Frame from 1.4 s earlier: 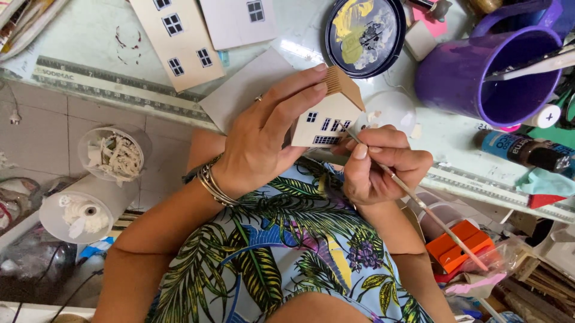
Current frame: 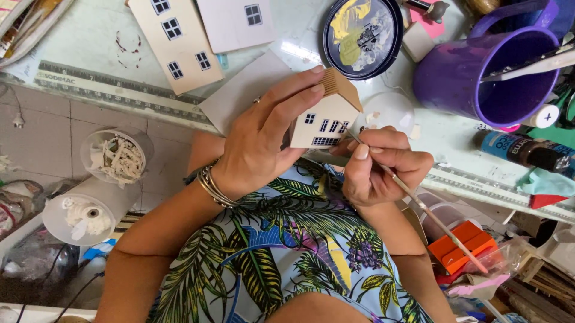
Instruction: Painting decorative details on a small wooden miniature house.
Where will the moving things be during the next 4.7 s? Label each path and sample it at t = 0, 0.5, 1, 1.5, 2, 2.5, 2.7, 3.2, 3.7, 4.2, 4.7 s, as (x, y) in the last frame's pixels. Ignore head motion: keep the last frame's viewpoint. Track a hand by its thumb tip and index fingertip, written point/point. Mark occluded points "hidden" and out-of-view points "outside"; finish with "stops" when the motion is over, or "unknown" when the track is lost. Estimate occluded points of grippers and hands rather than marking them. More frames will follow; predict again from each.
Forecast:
thin long paintbrush: (416, 200) (410, 205) (399, 211) (399, 212) (400, 212) (401, 213) (401, 214) (401, 215) (402, 215) (405, 216) (431, 234)
right hand: (362, 147)/(383, 157) (366, 154)/(391, 167) (358, 155)/(378, 167) (357, 154)/(371, 166) (356, 153)/(372, 168) (354, 154)/(367, 169) (354, 156)/(365, 170) (352, 157)/(362, 171) (351, 156)/(359, 174) (365, 163)/(389, 176) (400, 184)/(417, 204)

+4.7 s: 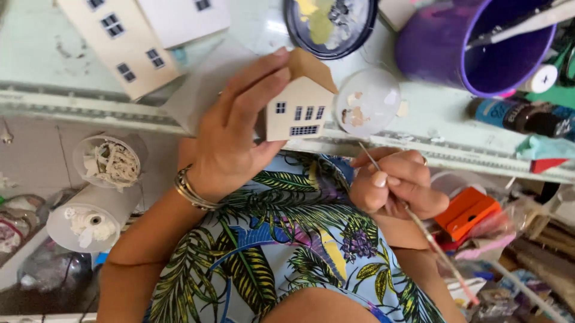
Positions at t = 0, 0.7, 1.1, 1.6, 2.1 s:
thin long paintbrush: (419, 223) (431, 182) (431, 179) (437, 195) (401, 206)
right hand: (384, 170)/(402, 191) (383, 135)/(394, 144) (376, 131)/(384, 140) (386, 143)/(402, 155) (352, 150)/(383, 163)

